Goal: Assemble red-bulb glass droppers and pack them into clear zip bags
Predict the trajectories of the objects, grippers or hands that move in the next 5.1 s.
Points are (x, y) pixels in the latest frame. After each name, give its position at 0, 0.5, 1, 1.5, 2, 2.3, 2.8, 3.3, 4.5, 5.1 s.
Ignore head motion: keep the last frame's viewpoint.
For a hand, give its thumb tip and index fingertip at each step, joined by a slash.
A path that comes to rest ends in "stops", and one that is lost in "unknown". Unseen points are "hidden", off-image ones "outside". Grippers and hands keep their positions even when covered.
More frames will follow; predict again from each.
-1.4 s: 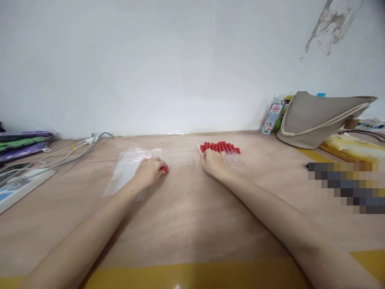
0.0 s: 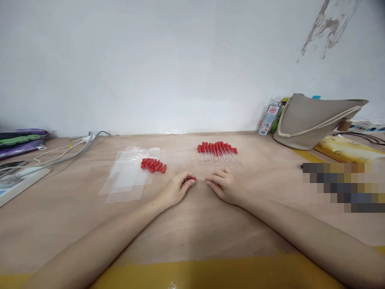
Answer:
red rubber bulb: (192, 178) (191, 185) (191, 184) (205, 145) hidden hidden hidden hidden hidden hidden
clear glass dropper tube: (203, 180) (203, 184) (202, 184) (211, 152) hidden hidden hidden hidden hidden hidden
red rubber bulb: hidden hidden hidden hidden hidden hidden (164, 168) (190, 182) (193, 186) (192, 188)
clear glass dropper tube: hidden hidden hidden hidden hidden hidden (197, 154) (213, 172) (204, 186) (203, 187)
left hand: (194, 180)/(196, 181) (196, 186)/(197, 186) (196, 187)/(197, 184) (193, 185)/(193, 182) (192, 186)/(192, 182) (192, 185)/(191, 182) (167, 168)/(162, 169) (188, 183)/(188, 182) (196, 187)/(199, 188) (197, 190)/(198, 189)
right hand: (209, 183)/(204, 181) (207, 183)/(204, 184) (205, 184)/(205, 188) (209, 151)/(210, 157) (201, 152)/(206, 156) (195, 157)/(198, 158) (198, 156)/(200, 158) (220, 178)/(215, 174) (208, 185)/(203, 185) (206, 186)/(205, 189)

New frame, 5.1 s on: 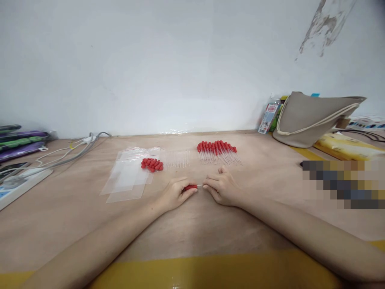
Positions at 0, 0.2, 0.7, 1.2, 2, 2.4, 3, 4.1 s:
red rubber bulb: (191, 187) (191, 188) (199, 157) (197, 149) hidden hidden hidden hidden
clear glass dropper tube: (202, 186) (202, 188) (207, 163) hidden hidden hidden hidden hidden
red rubber bulb: hidden hidden hidden hidden hidden hidden (153, 160) (189, 182)
clear glass dropper tube: hidden hidden hidden hidden hidden hidden (208, 159) (205, 175)
pile of red rubber bulbs: (152, 165) (152, 165) (152, 165) (152, 165) (153, 164) (160, 161) stops
left hand: (196, 189)/(198, 188) (196, 190)/(198, 189) (187, 181)/(187, 172) (187, 182)/(188, 181) (162, 161)/(155, 153) (170, 161)/(164, 155) (162, 158)/(160, 158) (192, 182)/(194, 179)
right hand: (206, 185)/(205, 188) (204, 186)/(204, 190) (206, 164)/(208, 171) (196, 153)/(199, 156) (189, 158)/(192, 160) (192, 159)/(194, 160) (207, 161)/(208, 163) (211, 178)/(210, 178)

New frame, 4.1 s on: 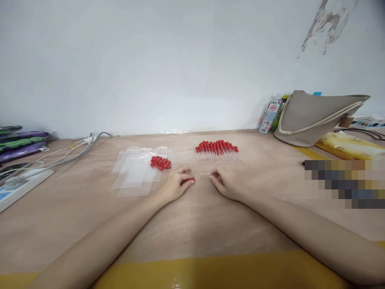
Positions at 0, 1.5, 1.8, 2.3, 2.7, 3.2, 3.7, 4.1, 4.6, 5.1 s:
red rubber bulb: (191, 181) (192, 185) (190, 183) (218, 138) (219, 145) hidden hidden hidden hidden hidden
clear glass dropper tube: (207, 175) (203, 185) (201, 183) (223, 147) (224, 153) hidden hidden hidden hidden hidden
red rubber bulb: hidden hidden hidden hidden hidden hidden (168, 164) (169, 164) (187, 178) (190, 175)
clear glass dropper tube: hidden hidden hidden hidden hidden hidden (196, 151) (219, 163) (206, 172) (203, 174)
left hand: (194, 182)/(196, 178) (197, 188)/(198, 185) (196, 185)/(198, 182) (191, 183)/(194, 180) (192, 184)/(194, 182) (192, 184)/(194, 182) (172, 168)/(173, 165) (168, 162)/(169, 165) (191, 182)/(192, 178) (191, 176)/(193, 177)
right hand: (213, 178)/(212, 178) (205, 185)/(206, 188) (203, 183)/(205, 186) (221, 148)/(221, 152) (221, 150)/(224, 154) (197, 155)/(198, 155) (199, 153)/(200, 153) (221, 167)/(217, 163) (217, 175)/(209, 173) (210, 177)/(204, 176)

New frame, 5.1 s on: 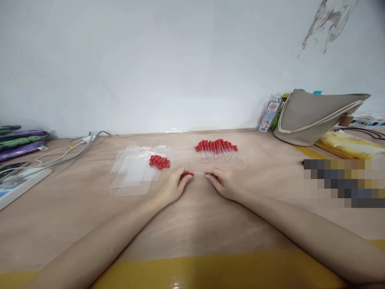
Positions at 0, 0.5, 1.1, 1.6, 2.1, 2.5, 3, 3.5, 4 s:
red rubber bulb: (189, 174) (191, 181) (190, 185) (195, 157) (198, 145) hidden hidden hidden hidden
clear glass dropper tube: (202, 173) (202, 179) (201, 183) (204, 164) hidden hidden hidden hidden hidden
clear glass dropper tube: hidden hidden hidden hidden hidden hidden hidden (200, 160) (215, 169)
left hand: (190, 175)/(192, 176) (193, 181)/(196, 181) (195, 186)/(197, 185) (186, 177)/(187, 169) (188, 184)/(184, 185) (188, 183)/(184, 185) (188, 184)/(185, 185) (163, 160)/(164, 159) (164, 158)/(164, 159)
right hand: (209, 176)/(203, 175) (207, 180)/(203, 179) (204, 182)/(203, 187) (206, 167)/(206, 172) (199, 151)/(202, 153) (195, 151)/(202, 155) (192, 156)/(194, 158) (201, 163)/(204, 165) (218, 171)/(221, 174)

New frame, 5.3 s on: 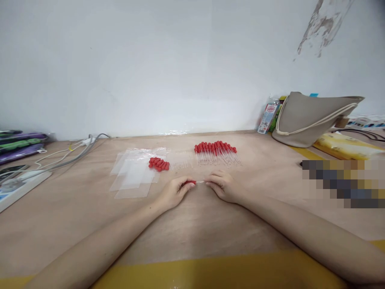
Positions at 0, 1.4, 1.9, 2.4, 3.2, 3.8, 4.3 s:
red rubber bulb: (191, 182) (198, 152) (194, 150) stops
clear glass dropper tube: (203, 182) (205, 160) hidden hidden hidden hidden hidden
red rubber bulb: hidden hidden hidden hidden (167, 165) (187, 181) (189, 178)
clear glass dropper tube: hidden hidden hidden hidden (218, 174) (209, 173) (202, 180)
left hand: (193, 184)/(196, 184) (190, 187)/(193, 177) (189, 187)/(193, 178) (189, 187)/(192, 178) (168, 166)/(168, 168) (185, 186)/(188, 180) (191, 179)/(194, 179)
right hand: (208, 183)/(203, 183) (206, 159)/(206, 163) (194, 153)/(197, 156) (191, 158)/(194, 160) (220, 176)/(221, 177) (217, 176)/(212, 175) (209, 183)/(204, 181)

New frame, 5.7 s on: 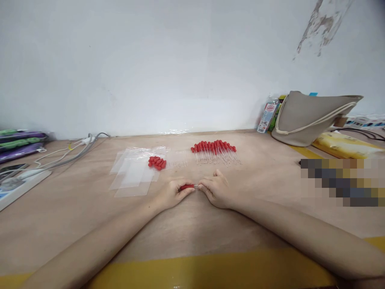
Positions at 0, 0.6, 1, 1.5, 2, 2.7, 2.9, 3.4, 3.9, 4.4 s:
red rubber bulb: (188, 186) (191, 151) stops
clear glass dropper tube: (199, 186) (199, 159) hidden hidden hidden hidden hidden hidden hidden hidden
red rubber bulb: hidden hidden hidden hidden hidden (152, 160) (180, 177) (186, 179) (189, 182) (189, 186)
clear glass dropper tube: hidden hidden hidden hidden (185, 156) (217, 170) (212, 170) (203, 179) (200, 182) (200, 185)
left hand: (193, 189)/(196, 187) (184, 184)/(188, 178) (184, 184)/(189, 179) (184, 184)/(190, 179) (176, 177)/(177, 175) (157, 170)/(158, 167) (174, 180)/(178, 176) (189, 179)/(191, 180) (192, 185)/(194, 183) (193, 188)/(195, 187)
right hand: (201, 185)/(199, 189) (196, 158)/(200, 164) (190, 153)/(194, 157) (186, 154)/(189, 157) (187, 154)/(190, 157) (219, 172)/(222, 174) (219, 173)/(216, 172) (209, 181)/(204, 179) (206, 183)/(200, 182) (204, 185)/(201, 186)

